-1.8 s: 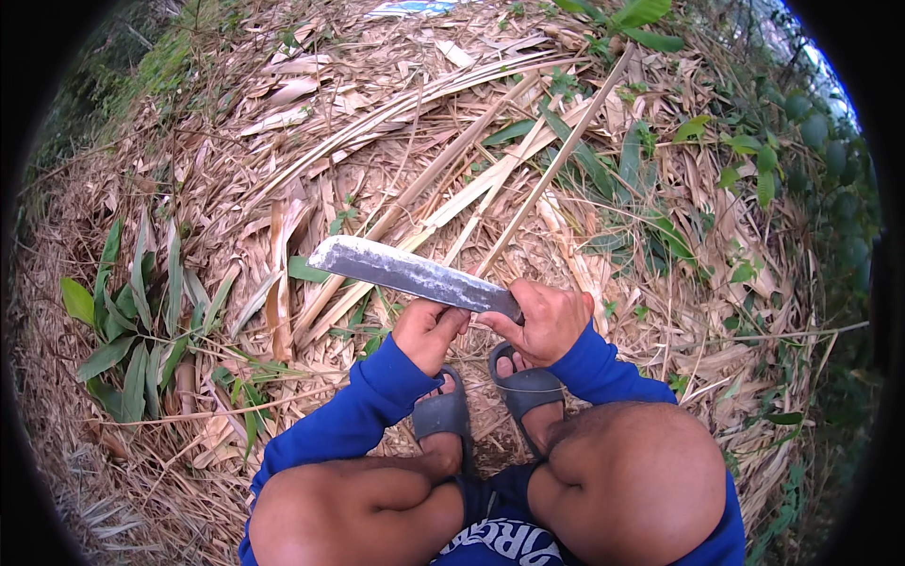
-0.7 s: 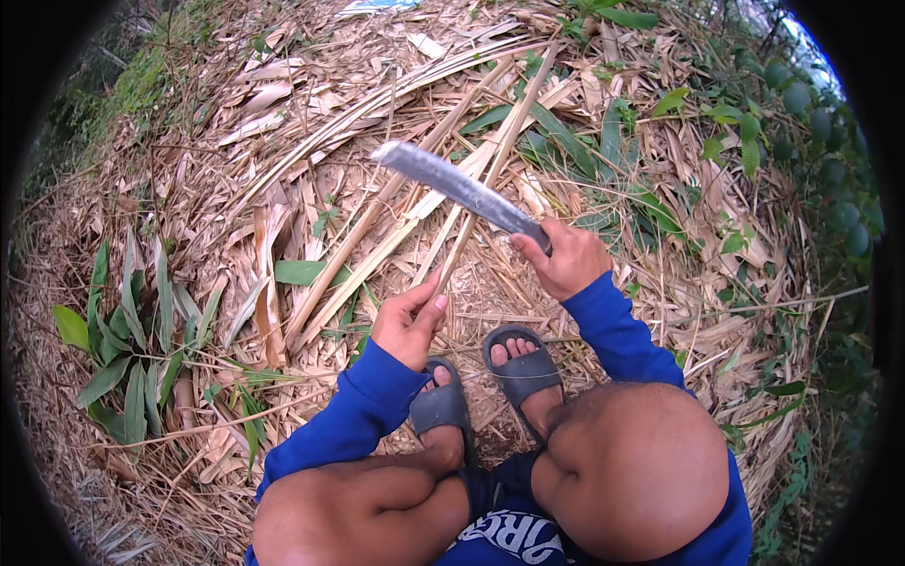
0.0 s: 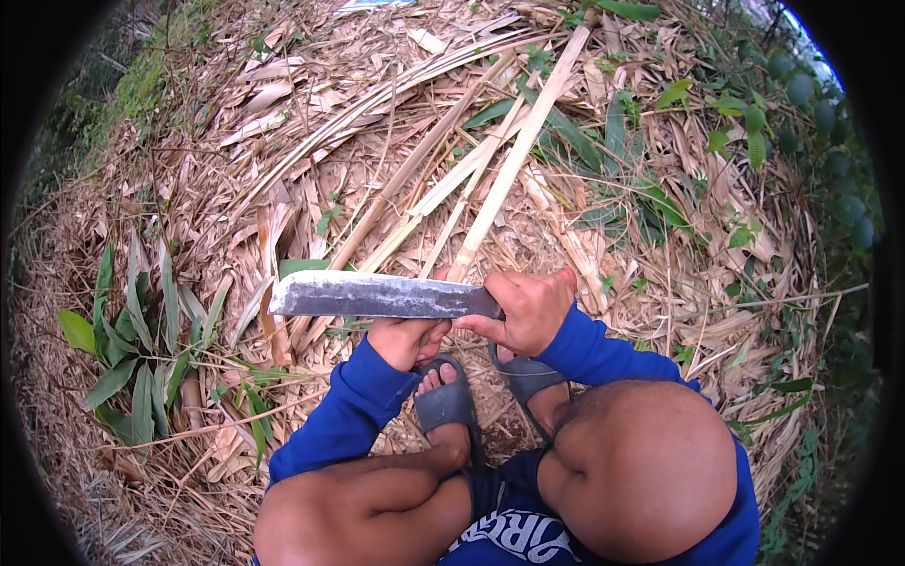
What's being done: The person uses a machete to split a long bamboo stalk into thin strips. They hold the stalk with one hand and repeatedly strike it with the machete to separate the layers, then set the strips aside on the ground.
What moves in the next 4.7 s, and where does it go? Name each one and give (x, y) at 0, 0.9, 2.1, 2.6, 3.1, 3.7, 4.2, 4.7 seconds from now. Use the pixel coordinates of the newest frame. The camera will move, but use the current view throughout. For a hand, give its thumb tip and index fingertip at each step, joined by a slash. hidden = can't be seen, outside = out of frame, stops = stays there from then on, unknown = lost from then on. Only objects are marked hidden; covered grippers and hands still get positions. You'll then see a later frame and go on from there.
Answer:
machete with reddish handle: (417, 299) (455, 267) (544, 157) (516, 206) (620, 106) (440, 278) (517, 166) (478, 252)
flat pale bamboo strip: (512, 164) (524, 185) (517, 217) (500, 242) (442, 226) (513, 180) (503, 206) (500, 218)
left hand: (437, 307)/(447, 275) (431, 326)/(448, 301) (413, 354)/(434, 336) (383, 384)/(408, 367) (369, 386)/(380, 359) (419, 345)/(420, 302) (422, 351)/(426, 317) (409, 366)/(412, 327)
right hand: (463, 314)/(502, 294) (505, 287)/(540, 274) (574, 217)/(605, 225) (575, 224)/(601, 228) (629, 164)/(636, 190) (482, 306)/(522, 288) (550, 218)/(581, 226) (525, 272)/(555, 265)

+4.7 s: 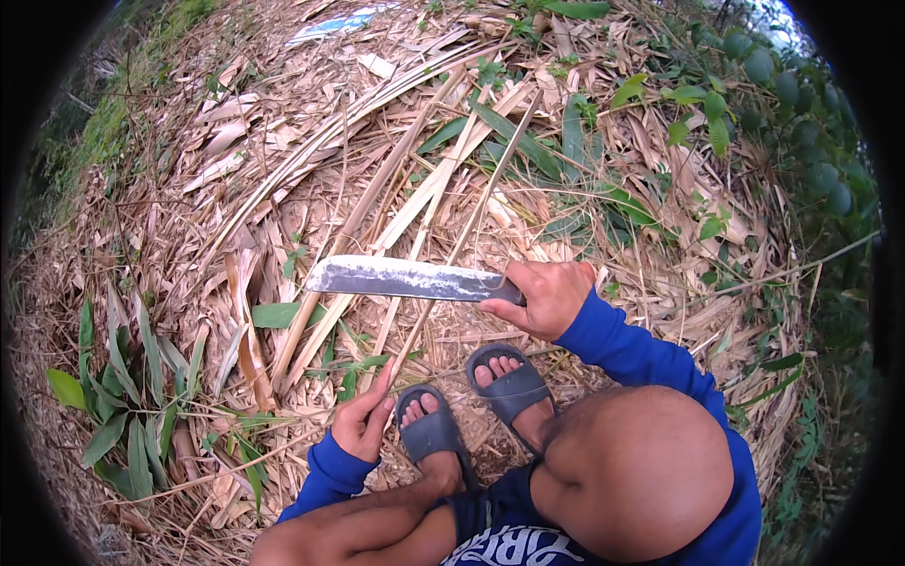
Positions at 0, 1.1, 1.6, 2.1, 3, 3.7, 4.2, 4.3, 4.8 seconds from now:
machete with reddish handle: (441, 283) (459, 225) (477, 218) (504, 176) (592, 141) (600, 171) (595, 168) (603, 171) (616, 176)
flat pale bamboo strip: (461, 243) (459, 263) (459, 269) (454, 273) (461, 297) (459, 338) (471, 340) (473, 343) (485, 347)
left hand: (387, 402)/(386, 363) (392, 401)/(393, 362) (386, 413)/(388, 374) (374, 421)/(376, 385) (356, 444)/(361, 414) (311, 317)/(291, 255) (350, 342)/(292, 337) (336, 321)/(246, 346) (433, 296)/(437, 257)
right hand: (491, 298)/(522, 286) (495, 272)/(532, 261) (519, 251)/(546, 247) (546, 205)/(572, 206) (551, 188)/(547, 187) (549, 211)/(550, 202) (575, 226)/(541, 185) (583, 234)/(548, 188) (595, 248)/(548, 187)

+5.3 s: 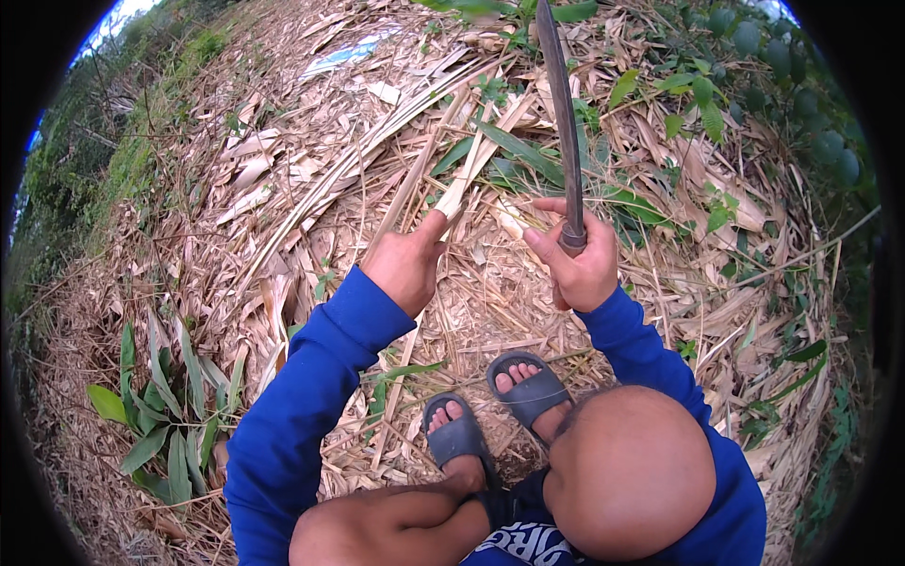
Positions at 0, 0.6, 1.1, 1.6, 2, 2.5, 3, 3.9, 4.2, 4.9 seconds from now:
machete with reddish handle: (570, 153) (424, 315) (434, 320) (433, 332) (454, 324) (476, 311) (401, 323) (407, 327) (398, 341) (394, 343)
left hand: (444, 247)/(445, 230) (456, 321)/(463, 290) (466, 324)/(469, 303) (483, 326)/(481, 309) (485, 326)/(487, 320) (446, 327)/(450, 311) (426, 307)/(425, 307) (442, 318)/(447, 305) (429, 302)/(435, 307) (431, 309)/(446, 312)
right hand: (532, 235)/(540, 212) (493, 322)/(503, 308) (502, 317)/(509, 301) (499, 320)/(510, 310) (490, 315)/(507, 313) (507, 312)/(514, 303) (465, 316)/(474, 306) (464, 310)/(476, 299) (467, 321)/(476, 309) (451, 338)/(471, 313)

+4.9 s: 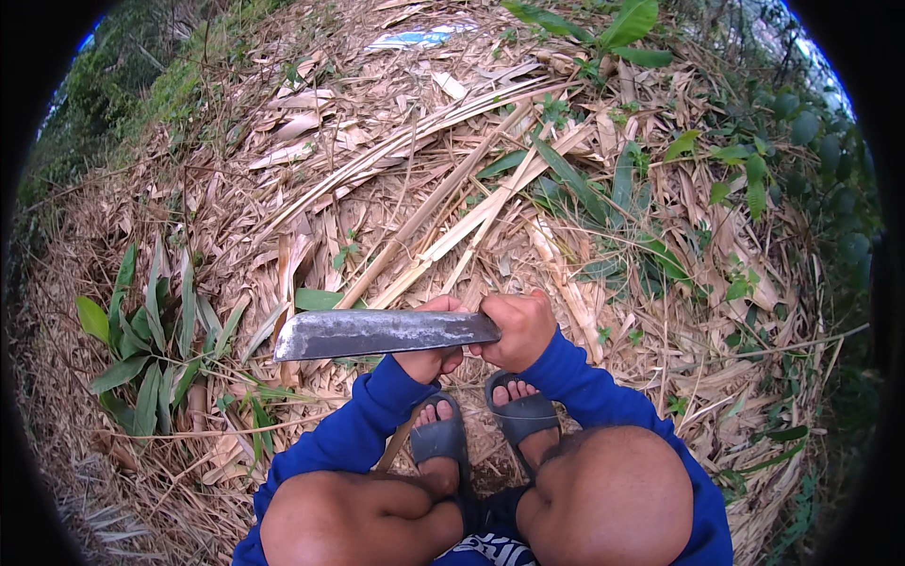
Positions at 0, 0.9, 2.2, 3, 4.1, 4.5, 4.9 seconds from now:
machete with reddish handle: (410, 331) (412, 327) (406, 321) (424, 319) (416, 310) (420, 308) (595, 223)
flat pale bamboo strip: (397, 439) hidden hidden hidden hidden hidden (433, 315)
left hand: (459, 307)/(469, 314) (454, 325)/(465, 319) (458, 328)/(456, 302) (450, 323)/(452, 309) (455, 336)/(466, 303) (467, 329)/(471, 312) (441, 322)/(447, 314)
right hand: (468, 341)/(494, 321) (485, 321)/(499, 313) (482, 328)/(496, 320) (486, 320)/(498, 311) (456, 339)/(498, 321) (459, 334)/(505, 316) (603, 264)/(605, 283)

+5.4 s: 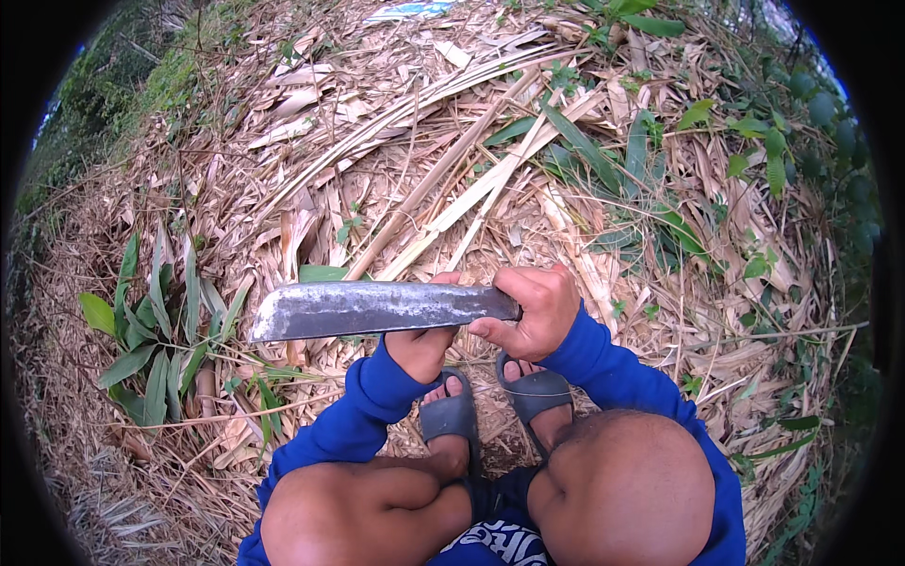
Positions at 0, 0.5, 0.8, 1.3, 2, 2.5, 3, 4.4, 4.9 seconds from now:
machete with reddish handle: (410, 306) (400, 299) (400, 297) (417, 303) (420, 316) (434, 318) (404, 296) (408, 291) (406, 278)
flat pale bamboo strip: hidden hidden hidden hidden hidden (447, 277) hidden (402, 440) (435, 363)
left hand: (451, 310)/(454, 275) (463, 312)/(478, 286) (457, 313)/(470, 295) (465, 310)/(475, 302) (459, 316)/(476, 305) (444, 281)/(454, 297) (467, 308)/(474, 310) (466, 307)/(472, 308) (455, 306)/(459, 302)
right hand: (464, 330)/(511, 304) (456, 329)/(509, 303) (454, 323)/(504, 297) (464, 327)/(508, 306) (463, 335)/(509, 305) (481, 343)/(516, 319) (453, 321)/(500, 302) (463, 321)/(504, 308) (460, 310)/(496, 313)

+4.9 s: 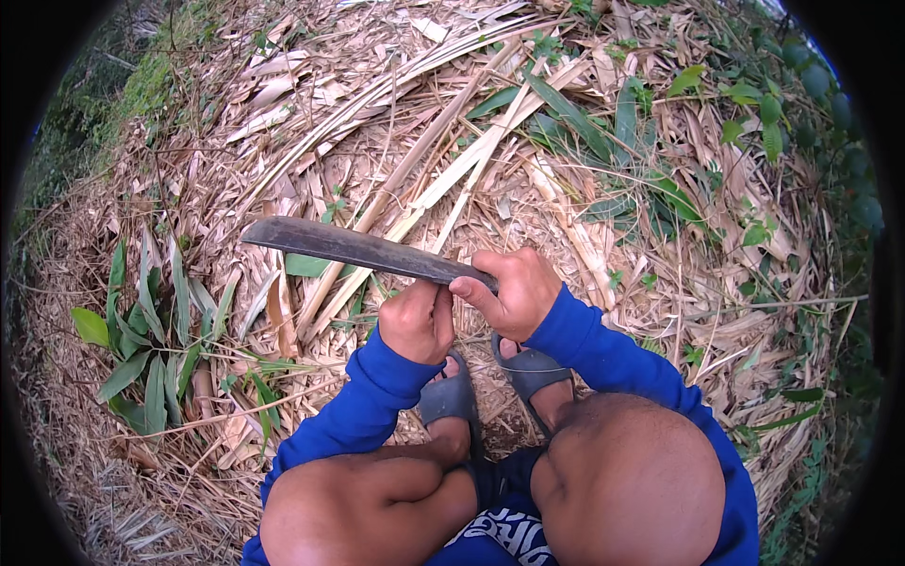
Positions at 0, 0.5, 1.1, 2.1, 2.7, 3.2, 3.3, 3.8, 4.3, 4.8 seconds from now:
machete with reddish handle: (393, 258) (465, 179) (402, 281) (440, 172) (398, 282) (414, 277) (411, 270) (424, 264) (429, 237) (475, 202)
flat pale bamboo strip: (428, 344) (455, 272) hidden (470, 278) hidden hidden hidden hidden hidden hidden
left hand: (446, 283)/(450, 279) (453, 278)/(461, 282) (455, 293)/(467, 282) (462, 287)/(469, 299) (455, 297)/(463, 292) (455, 291)/(458, 296) (460, 290)/(459, 299) (495, 312)/(459, 289) (504, 306)/(462, 287) (481, 281)/(477, 274)
right hand: (451, 287)/(490, 288) (511, 251)/(513, 285) (458, 308)/(499, 288) (492, 256)/(502, 197) (465, 314)/(454, 251) (463, 296)/(465, 265) (469, 295)/(469, 264) (472, 293)/(476, 276) (474, 279)/(484, 270) (514, 251)/(502, 285)

